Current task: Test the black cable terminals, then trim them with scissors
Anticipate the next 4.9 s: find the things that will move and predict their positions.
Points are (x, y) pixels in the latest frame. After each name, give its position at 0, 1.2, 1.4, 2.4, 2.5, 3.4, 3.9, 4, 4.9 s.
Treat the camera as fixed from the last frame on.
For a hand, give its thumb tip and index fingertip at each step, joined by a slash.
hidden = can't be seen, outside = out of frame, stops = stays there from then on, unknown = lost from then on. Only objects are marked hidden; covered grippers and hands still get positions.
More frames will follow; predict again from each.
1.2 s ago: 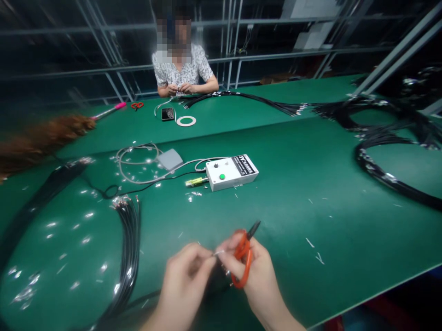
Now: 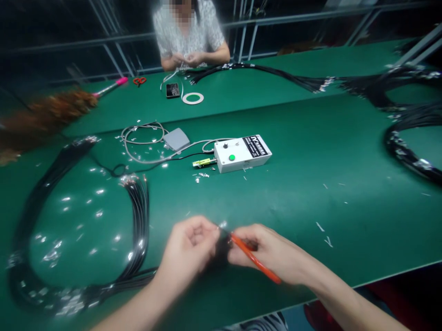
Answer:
orange-handled scissors: hidden (243, 229) (243, 220) (250, 227) (249, 227) (229, 234) (226, 235) (227, 235) (272, 224)
single black cable with metal terminal: (173, 267) (179, 268) (174, 262) (176, 264) (176, 264) (162, 263) (160, 265) (160, 264) (137, 253)
left hand: (224, 228)/(217, 239) (223, 237)/(222, 252) (218, 225)/(217, 237) (219, 224)/(215, 233) (219, 224)/(214, 234) (200, 220)/(207, 212) (204, 223)/(210, 215) (204, 223)/(211, 215) (171, 203)/(170, 194)

